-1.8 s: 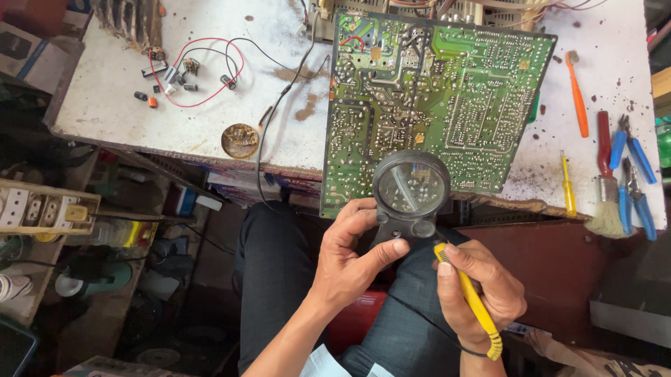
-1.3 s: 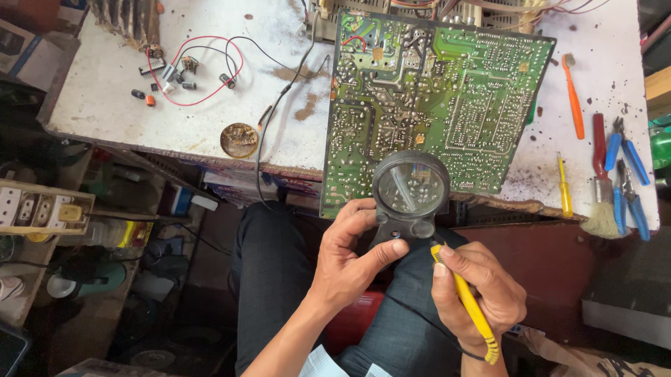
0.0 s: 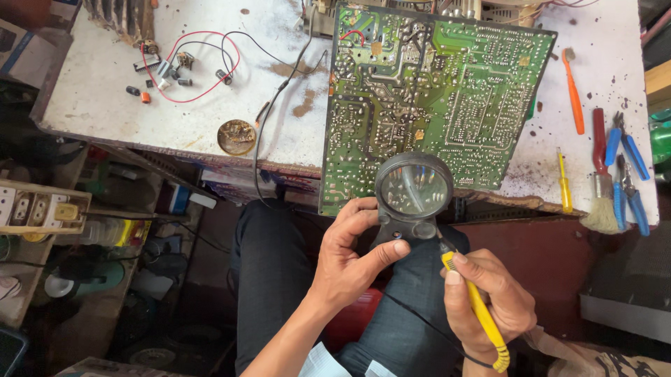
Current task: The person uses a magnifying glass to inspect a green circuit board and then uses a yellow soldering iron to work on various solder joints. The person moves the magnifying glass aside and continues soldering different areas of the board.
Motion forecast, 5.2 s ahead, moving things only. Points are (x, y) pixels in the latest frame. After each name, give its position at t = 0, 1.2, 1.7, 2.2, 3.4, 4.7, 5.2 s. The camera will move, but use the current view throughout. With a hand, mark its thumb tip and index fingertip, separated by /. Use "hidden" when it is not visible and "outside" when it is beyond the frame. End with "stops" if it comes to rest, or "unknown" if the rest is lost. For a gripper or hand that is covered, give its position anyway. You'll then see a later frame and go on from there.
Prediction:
black magnifying glass: (409, 217) (408, 217) (408, 218) (417, 222) (415, 222) (423, 227) (423, 229)
yellow soldering iron: (453, 264) (439, 261) (449, 263) (468, 267) (447, 265) (462, 272) (454, 269)
left hand: (407, 250)/(402, 221) (405, 251)/(400, 221) (407, 252)/(401, 223) (413, 254)/(398, 224) (412, 256)/(400, 226) (418, 261)/(402, 230) (417, 261)/(401, 229)
right hand: (455, 268)/(460, 257) (438, 263)/(444, 253) (451, 265)/(455, 255) (471, 274)/(479, 264) (446, 267)/(451, 257) (463, 279)/(468, 267) (456, 272)/(463, 262)

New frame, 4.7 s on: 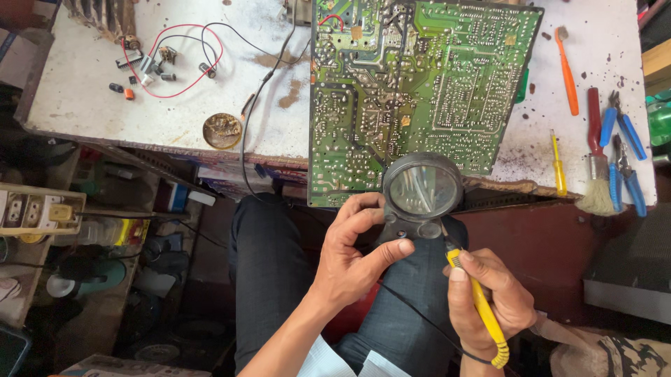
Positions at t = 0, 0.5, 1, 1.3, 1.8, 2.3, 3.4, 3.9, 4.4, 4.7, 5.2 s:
black magnifying glass: (415, 217) (415, 218) (418, 218) (423, 220) (424, 221) (415, 226) (412, 229) (409, 230) (404, 235) stops
yellow soldering iron: (457, 261) (449, 258) (463, 260) (473, 261) (470, 263) (460, 269) (454, 268) (463, 273) (468, 275) (475, 278) (475, 277)
left hand: (411, 251)/(395, 221) (410, 252)/(393, 220) (413, 252)/(397, 221) (418, 254)/(403, 223) (419, 254)/(402, 224) (411, 259)/(396, 228) (409, 261)/(402, 232) (405, 262)/(399, 231) (401, 266)/(397, 236) stops
right hand: (458, 268)/(463, 256) (450, 261)/(457, 251) (463, 266)/(470, 255) (476, 269)/(483, 259) (471, 269)/(480, 260) (462, 276)/(468, 267) (456, 276)/(460, 264) (468, 280)/(473, 271) (475, 284)/(476, 275) (483, 288)/(484, 277) (483, 286)/(484, 274)

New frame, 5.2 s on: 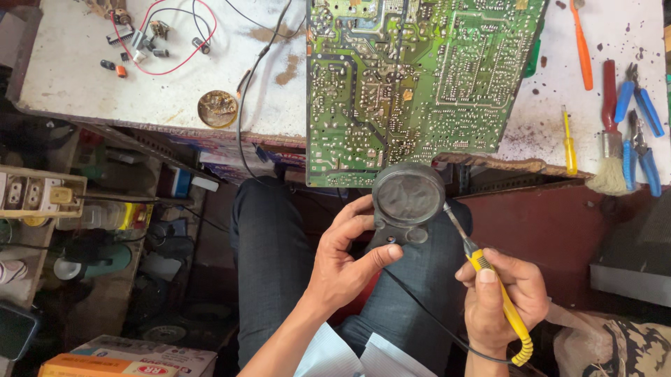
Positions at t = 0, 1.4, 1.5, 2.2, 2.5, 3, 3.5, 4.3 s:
black magnifying glass: (404, 223) (409, 149) (409, 142) (412, 145) (414, 145) (405, 140) (355, 151) (265, 152)
yellow soldering iron: (479, 262) (562, 259) (560, 260) (531, 209) (544, 219) (579, 243) (556, 222) (576, 257)
left hand: (401, 254)/(395, 225) (406, 178)/(406, 160) (406, 170)/(404, 155) (406, 172)/(408, 151) (410, 173)/(411, 150) (405, 170)/(400, 144) (354, 185)/(355, 164) (272, 187)/(265, 174)
right hand: (487, 271)/(489, 258) (580, 279)/(571, 268) (577, 279)/(571, 272) (554, 225)/(542, 211) (577, 232)/(548, 220) (609, 255)/(570, 266) (587, 227)/(560, 228) (601, 257)/(580, 267)

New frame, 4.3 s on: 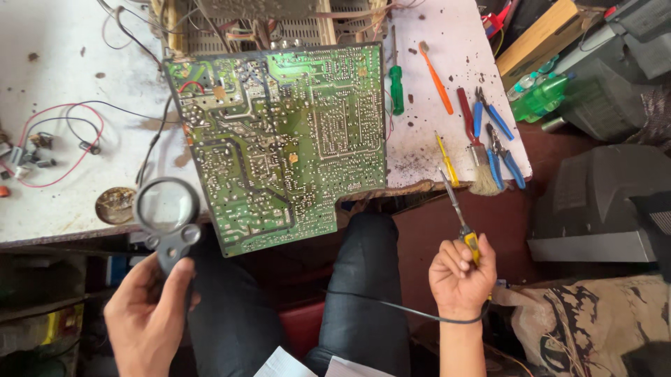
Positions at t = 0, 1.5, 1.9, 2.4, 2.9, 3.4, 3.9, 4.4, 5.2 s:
black magnifying glass: (170, 232) (190, 184) stops
yellow soldering iron: (470, 242) (279, 292) (351, 270) (510, 307) (559, 361) (563, 345) (562, 322) (560, 287) (207, 201)
left hand: (185, 265)/(177, 252) (304, 311)/(300, 292) (355, 293)/(355, 276) (491, 319)/(479, 294) (396, 314)/(395, 281) (383, 295)/(378, 277) (387, 303)/(381, 291) (339, 294)/(334, 280) (214, 294)/(216, 293)
right hand: (487, 236)/(474, 250) (266, 314)/(281, 282) (473, 225)/(482, 219) (463, 318)/(494, 307) (565, 353)/(568, 348) (514, 278)/(517, 275) (549, 263)/(550, 256) (562, 265)/(551, 244) (215, 202)/(208, 186)

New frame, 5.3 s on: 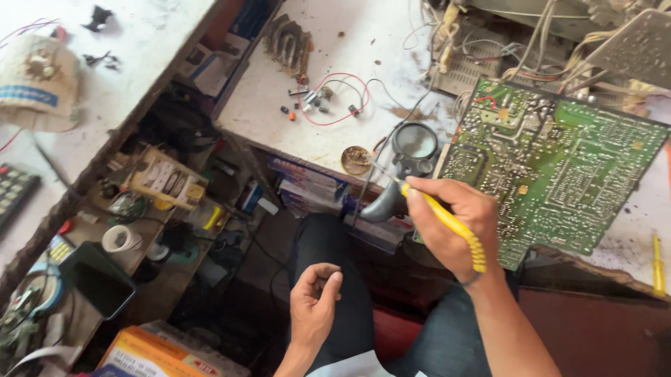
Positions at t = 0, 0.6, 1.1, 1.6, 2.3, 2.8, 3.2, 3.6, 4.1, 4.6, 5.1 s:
yellow soldering iron: (413, 194) (452, 224) (555, 258) (511, 238) (519, 244) (523, 240) (540, 240) (539, 239) (545, 242) (560, 245) (549, 247)
green circuit board: (538, 176) (538, 176) (538, 176) (489, 167) (487, 171) (491, 168) (489, 169) stops
left hand: (338, 275)/(338, 272) (275, 245)/(274, 240) (353, 194)/(356, 187) (399, 141)/(402, 146) (402, 137)/(399, 149) (411, 112)/(409, 126) (410, 114)/(408, 127) (413, 102)/(409, 112) (410, 101)/(412, 110) (392, 122)/(383, 115) (310, 229)/(295, 222)
right hand: (413, 190)/(411, 178) (476, 224)/(455, 208) (584, 267)/(559, 252) (518, 248)/(520, 234) (528, 251)/(526, 239) (535, 252)/(531, 238) (554, 251)/(546, 237) (555, 251)/(546, 236) (560, 252)/(551, 238) (578, 255)/(566, 241) (554, 256)/(561, 243)

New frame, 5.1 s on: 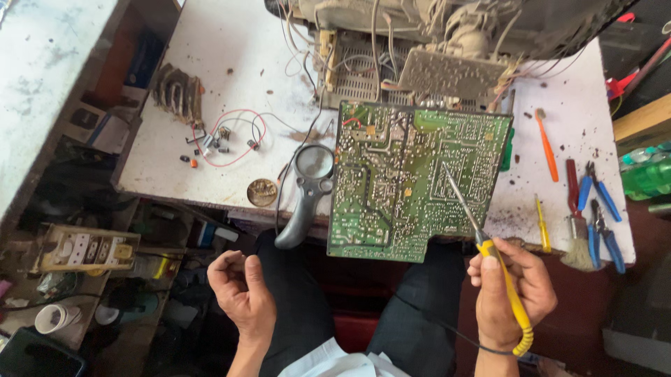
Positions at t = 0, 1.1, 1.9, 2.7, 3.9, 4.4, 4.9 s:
yellow soldering iron: (489, 249) (466, 274) (431, 262) (440, 251) (559, 263) (354, 242) (293, 214)
small yellow screwdriver: (542, 224) (542, 224) (542, 224) (542, 224) (529, 233) (310, 251) (257, 224)
round metal flux tin: (262, 192) (262, 192) (262, 192) (262, 192) (262, 192) (250, 199) (244, 219)
left hand: (254, 256)/(238, 251) (289, 274)/(302, 273) (289, 274)/(300, 274) (288, 274)/(298, 275) (279, 281)/(278, 281) (263, 213)/(233, 186) (261, 228)/(228, 207)
right hand: (493, 259)/(500, 245) (473, 282)/(475, 273) (433, 272)/(441, 257) (454, 252)/(447, 246) (530, 250)/(541, 245) (330, 259)/(332, 249) (276, 230)/(271, 220)

